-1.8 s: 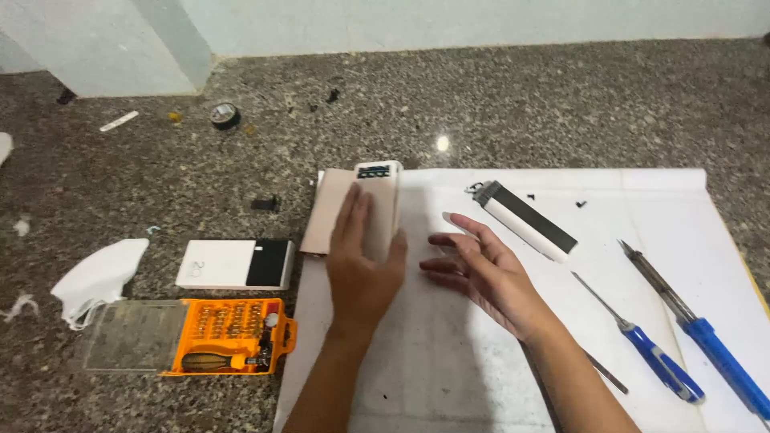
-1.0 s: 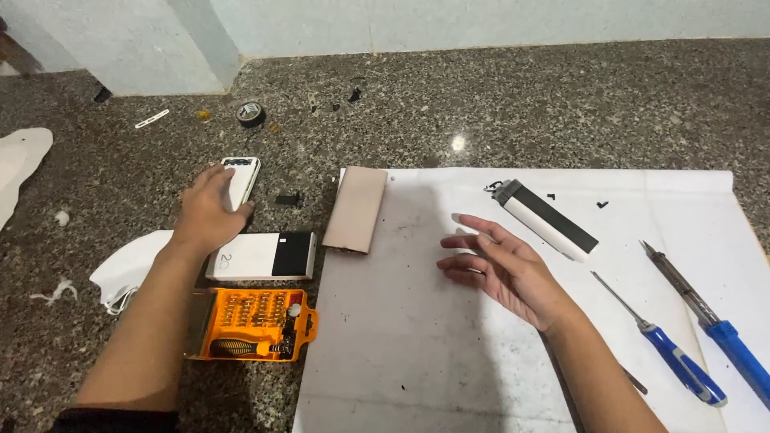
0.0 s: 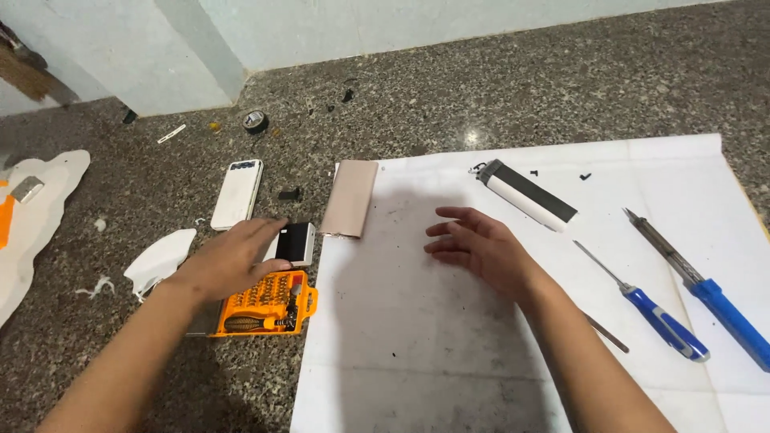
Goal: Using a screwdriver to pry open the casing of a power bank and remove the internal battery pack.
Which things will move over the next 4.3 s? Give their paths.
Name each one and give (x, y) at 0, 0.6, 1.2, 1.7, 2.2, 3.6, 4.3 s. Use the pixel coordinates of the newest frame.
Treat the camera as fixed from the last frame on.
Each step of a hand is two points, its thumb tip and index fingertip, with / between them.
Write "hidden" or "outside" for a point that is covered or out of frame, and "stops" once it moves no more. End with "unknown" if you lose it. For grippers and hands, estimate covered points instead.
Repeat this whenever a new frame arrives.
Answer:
black and white power bank marked 20: (272, 245) (300, 257) (441, 315) (440, 317) (437, 318) (433, 321) (430, 320)
metal tweezers: (599, 327) (599, 327) (599, 327) (599, 327) (599, 327) (519, 351) (537, 354)
left hand: (287, 266)/(284, 223) (313, 290)/(316, 232) (474, 341)/(454, 284) (475, 334)/(448, 285) (474, 340)/(446, 289) (468, 342)/(445, 288) (449, 326)/(459, 328)
right hand: (452, 226)/(437, 211) (451, 228)/(438, 213) (454, 227)/(438, 217) (449, 234)/(435, 223) (567, 311)/(572, 281) (521, 353)/(520, 341) (535, 351)/(539, 335)

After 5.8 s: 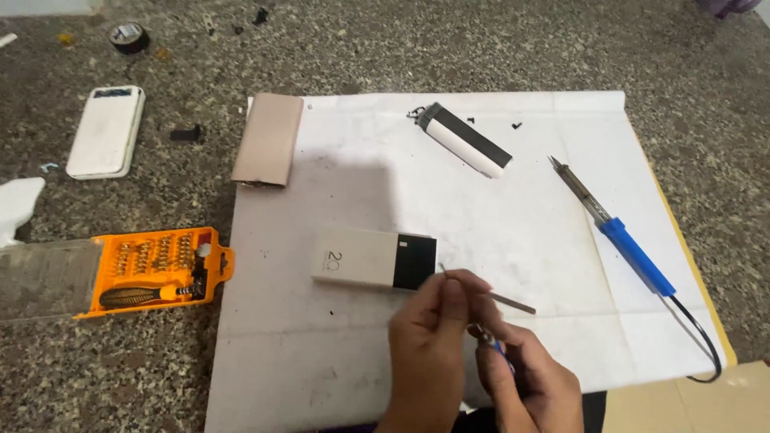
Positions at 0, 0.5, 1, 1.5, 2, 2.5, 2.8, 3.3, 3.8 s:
blue-handled screwdriver: (487, 342) (500, 376) (511, 403) (514, 405) (500, 407) (496, 413) (492, 418) (489, 407) (494, 410)
left hand: (455, 278)/(488, 293) (126, 245)/(185, 230) (467, 388)/(455, 378) (470, 376)/(463, 383) (481, 378)/(451, 407) (493, 404)/(455, 417) (490, 410)/(457, 418) (468, 384)/(455, 404) (437, 394)/(427, 386)
right hand: (483, 348)/(475, 309) (494, 379)/(486, 365) (482, 403)/(478, 377) (493, 411)/(479, 384) (522, 397)/(485, 377) (486, 415)/(482, 384) outside/(485, 394) (482, 412)/(469, 411) (494, 424)/(475, 391)

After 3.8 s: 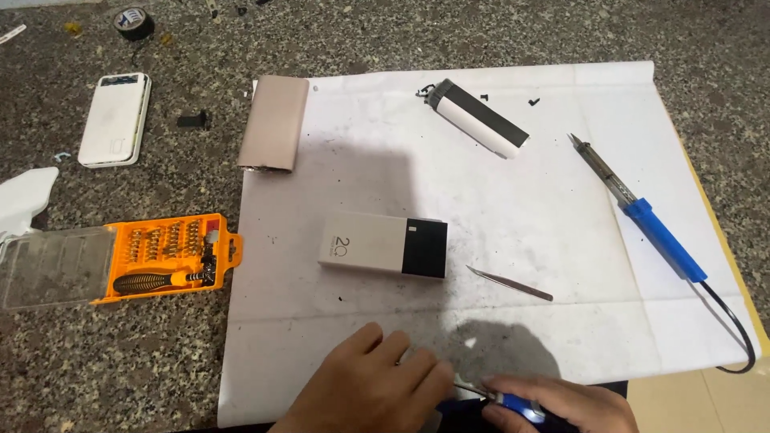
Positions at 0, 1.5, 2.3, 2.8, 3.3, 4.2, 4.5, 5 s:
blue-handled screwdriver: (507, 401) (494, 426) (516, 414) (519, 431) (529, 427) (516, 431) (517, 427) (497, 414)
left hand: (445, 385)/(435, 376) (467, 402)/(427, 425) (446, 383)/(426, 397) (476, 401)/(432, 415) (488, 399)/(447, 416) (500, 413)/outside (448, 384)/(433, 401) (436, 374)/(427, 382)
right hand: (507, 413)/(488, 380) (510, 390)/(478, 401) outside/(501, 387) outside/(498, 397) (521, 432)/(494, 402) outside/(505, 407) outside/(517, 411) (485, 427)/(471, 394)

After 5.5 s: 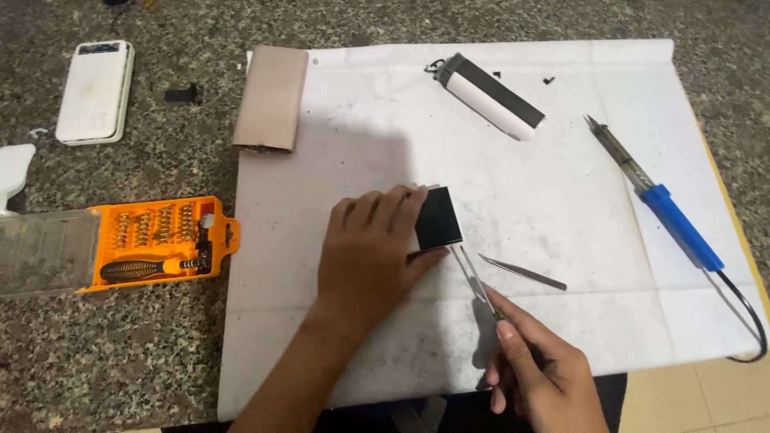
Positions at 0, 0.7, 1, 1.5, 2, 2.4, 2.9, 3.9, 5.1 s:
black and white power bank marked 20: (407, 224) (398, 221) (399, 224) (399, 224) (397, 224) (414, 240) stops
blue-handled screwdriver: (500, 320) (492, 323) (499, 323) (500, 322) (486, 323) (489, 309) (496, 303) (487, 303) (485, 303)
left hand: (446, 247)/(419, 189) (444, 244)/(415, 188) (444, 245)/(415, 188) (443, 246)/(415, 189) (442, 248)/(414, 188) (457, 274)/(430, 207) (459, 265)/(434, 207) stops
right hand: (500, 325)/(484, 287) (499, 309)/(465, 298) (504, 306)/(466, 307) (506, 305)/(467, 310) (494, 306)/(458, 306) (493, 289)/(462, 290) (498, 289)/(465, 297) (493, 289)/(461, 296) (492, 287)/(459, 294)

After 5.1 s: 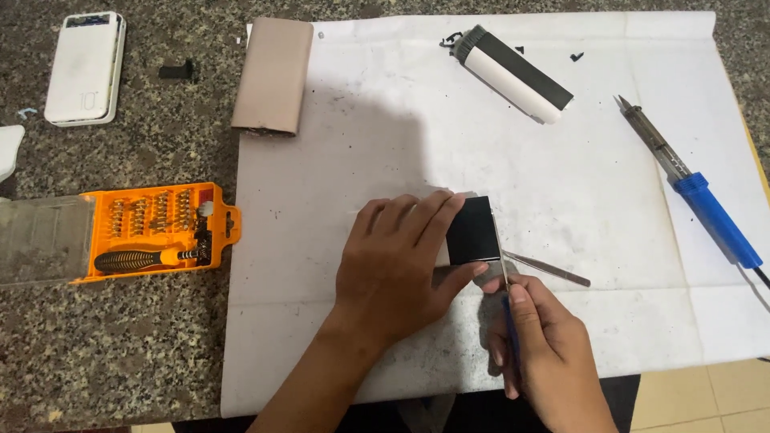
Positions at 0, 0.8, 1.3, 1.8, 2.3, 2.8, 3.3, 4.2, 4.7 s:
blue-handled screwdriver: (508, 302) (506, 300) (511, 299) (507, 301) (510, 310) (506, 313) (497, 306) (512, 334) (501, 346)
left hand: (483, 258)/(458, 197) (482, 259)/(458, 197) (483, 259)/(460, 199) (484, 258)/(461, 198) (486, 258)/(466, 200) (487, 258)/(470, 205) (477, 260)/(469, 207) (470, 254)/(462, 202) (463, 253)/(461, 203)
right hand: (517, 285)/(479, 291) (512, 280)/(479, 284) (517, 279)/(484, 288) (514, 282)/(481, 293) (509, 290)/(486, 308) (499, 292)/(481, 307) (494, 286)/(465, 286) (510, 321)/(477, 316) (509, 331)/(471, 335)

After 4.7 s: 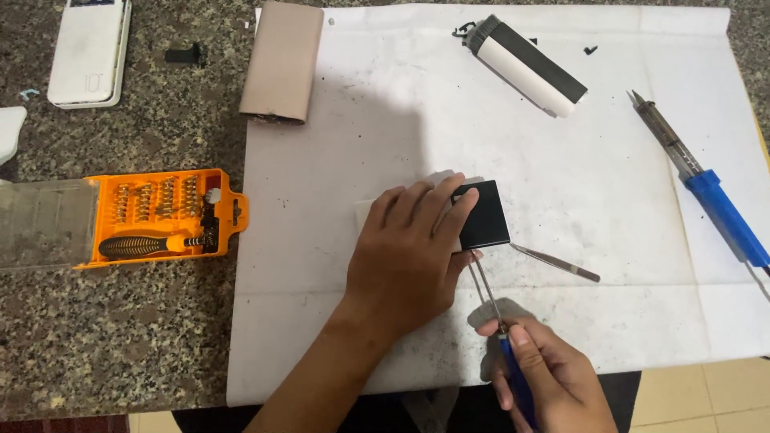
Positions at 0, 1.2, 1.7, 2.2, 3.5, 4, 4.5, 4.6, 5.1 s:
black and white power bank marked 20: (437, 221) (437, 222) (437, 223) (437, 223) (452, 219) (457, 210) (443, 203) (446, 203) (449, 208)
blue-handled screwdriver: (505, 342) (488, 329) (501, 317) (505, 291) (495, 271) (494, 269) (482, 259) stops
left hand: (471, 247)/(471, 196) (472, 245)/(469, 196) (477, 248)/(470, 196) (474, 248)/(470, 197) (483, 241)/(478, 190) (486, 232)/(480, 180) (470, 223)/(468, 168) (466, 223)/(466, 167) (477, 226)/(472, 171)
right hand: (514, 326)/(475, 330) (496, 314)/(462, 315) (512, 302)/(474, 302) (513, 274)/(474, 275) (500, 263)/(500, 281) (478, 264)/(483, 263) (464, 251)/(472, 254) stops

